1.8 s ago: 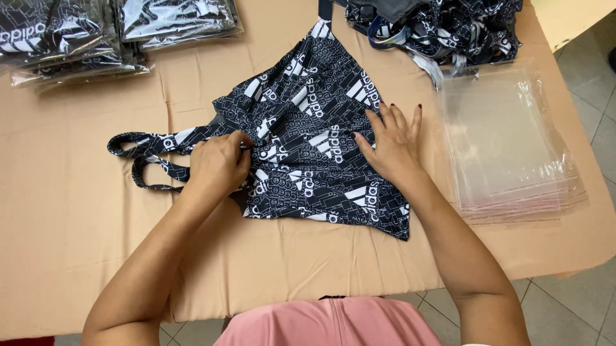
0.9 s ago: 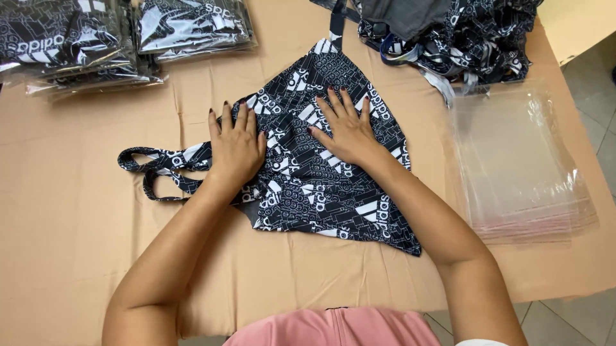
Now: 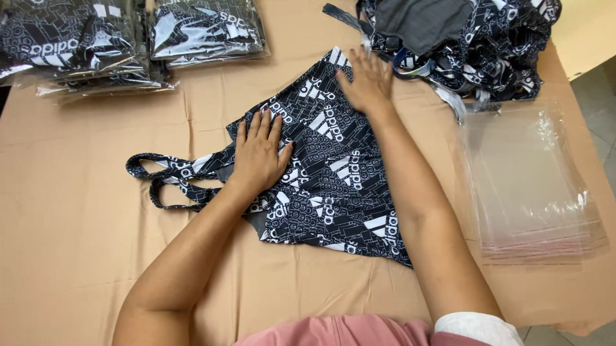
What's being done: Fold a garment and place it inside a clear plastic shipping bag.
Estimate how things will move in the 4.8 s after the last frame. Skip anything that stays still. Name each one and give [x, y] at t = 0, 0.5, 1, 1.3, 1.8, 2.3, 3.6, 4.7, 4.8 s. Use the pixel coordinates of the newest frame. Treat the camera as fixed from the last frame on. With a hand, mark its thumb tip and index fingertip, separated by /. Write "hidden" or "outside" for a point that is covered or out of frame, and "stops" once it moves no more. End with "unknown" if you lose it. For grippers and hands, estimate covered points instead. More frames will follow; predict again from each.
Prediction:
left hand: [293, 141]/[279, 114] [294, 144]/[279, 114] [302, 154]/[295, 128] [302, 177]/[296, 148] [301, 177]/[296, 150] [321, 213]/[319, 178] [154, 157]/[148, 160] [277, 83]/[290, 72] [296, 85]/[310, 75]
right hand: [338, 68]/[351, 47] [286, 115]/[285, 86] [302, 143]/[303, 114] [320, 170]/[323, 141] [381, 167]/[390, 138] [339, 207]/[339, 173] [324, 171]/[325, 140] stops

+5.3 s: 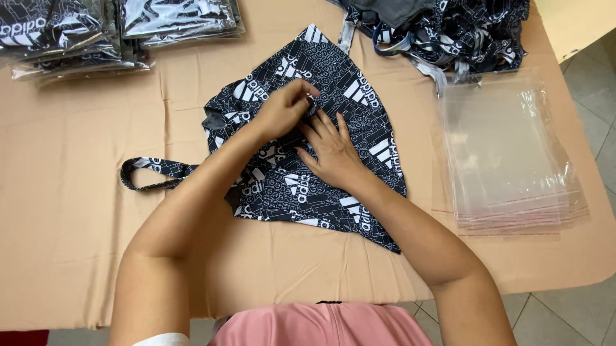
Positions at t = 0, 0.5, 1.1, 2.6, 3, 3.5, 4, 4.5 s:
black and white Adidas-print top: [308, 149] [306, 146] [302, 149] [302, 148] [301, 148] [296, 148] stops
left hand: [308, 105]/[319, 95] [269, 116]/[275, 95] [255, 140]/[251, 112] [255, 141]/[249, 113] [236, 136]/[232, 108] [132, 202]/[134, 178] [114, 170]/[118, 170] [254, 126]/[258, 126]
right hand: [294, 151]/[298, 127] [304, 139]/[314, 129] [309, 135]/[313, 116] [304, 127]/[310, 99] [311, 118]/[317, 91] [322, 109]/[323, 89] [323, 107]/[324, 88] [322, 105]/[327, 84]

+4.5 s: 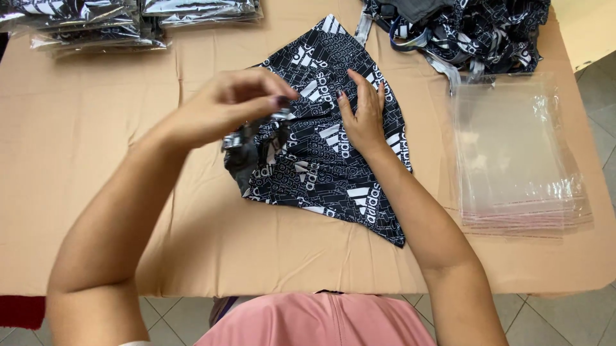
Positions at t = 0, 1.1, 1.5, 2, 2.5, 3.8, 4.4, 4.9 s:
left hand: [280, 106]/[282, 106] [286, 145]/[282, 118] [284, 151]/[280, 126] stops
right hand: [341, 93]/[348, 72] [357, 85]/[359, 70] [249, 88]/[255, 59] [275, 119]/[280, 94] [326, 133]/[349, 124] [285, 128]/[289, 99] [341, 102]/[352, 79] [347, 98]/[359, 76]

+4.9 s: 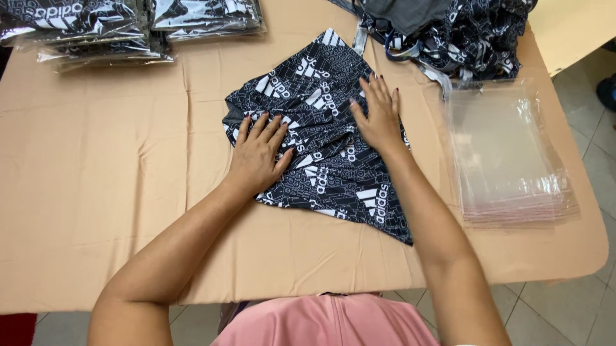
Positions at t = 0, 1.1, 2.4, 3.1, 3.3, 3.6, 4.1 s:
black and white Adidas-print top: [318, 139] [321, 127] [319, 111] stops
left hand: [294, 150]/[286, 125] [259, 182]/[260, 176] [300, 157]/[305, 134] [303, 158]/[307, 135] [303, 157]/[308, 134] [303, 158]/[307, 136] [300, 149]/[307, 131]
right hand: [351, 101]/[360, 81] [415, 221]/[411, 217] [305, 146]/[303, 119] [350, 119]/[358, 95] stops

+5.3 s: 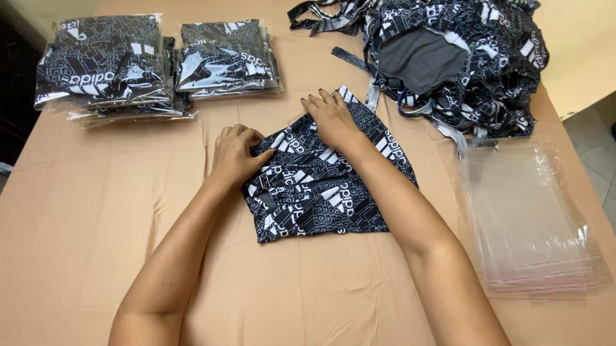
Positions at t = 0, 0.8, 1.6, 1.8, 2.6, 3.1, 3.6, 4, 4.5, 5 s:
black and white Adidas-print top: [327, 175] [332, 181] [334, 188] [334, 188] [337, 185] [335, 183] [333, 184] stops
left hand: [269, 153]/[261, 142] [268, 154]/[272, 140] [294, 195]/[293, 180] [302, 194]/[297, 178] [300, 203]/[299, 179] [299, 202]/[301, 177] [305, 197]/[302, 173] [351, 181]/[338, 157] [341, 184]/[330, 158] [341, 185]/[330, 158]
right hand: [322, 123]/[303, 102] [368, 118]/[367, 103] [403, 189]/[398, 188] [402, 199]/[398, 196] [292, 183]/[294, 156] [359, 166]/[368, 143] [360, 166]/[370, 143] [358, 165]/[368, 143] [359, 165]/[368, 144] [390, 163]/[414, 171]

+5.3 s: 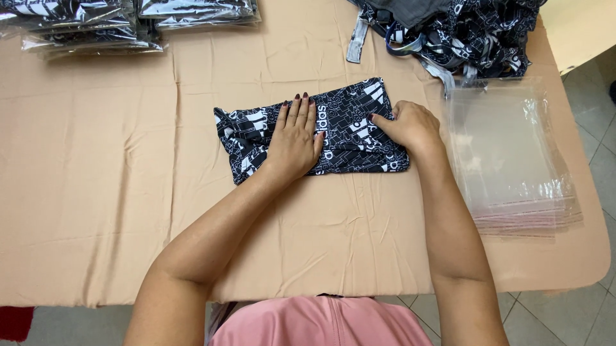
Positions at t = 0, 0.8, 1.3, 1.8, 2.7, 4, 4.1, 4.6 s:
black and white Adidas-print top: [312, 135] [313, 134] [315, 134] [313, 133] [290, 134] [267, 137] stops
left hand: [323, 133]/[313, 106] [324, 134]/[313, 105] [321, 134]/[317, 107] [316, 134]/[316, 107] [250, 71]/[282, 76] [220, 92]/[263, 81] [220, 88]/[264, 77] [214, 82]/[260, 70]
right hand: [374, 116]/[394, 124] [374, 115]/[381, 101] [381, 117]/[381, 105] [382, 115]/[381, 101] [265, 113]/[276, 75] [274, 132]/[278, 98] [271, 137]/[278, 104] [266, 140]/[276, 106]

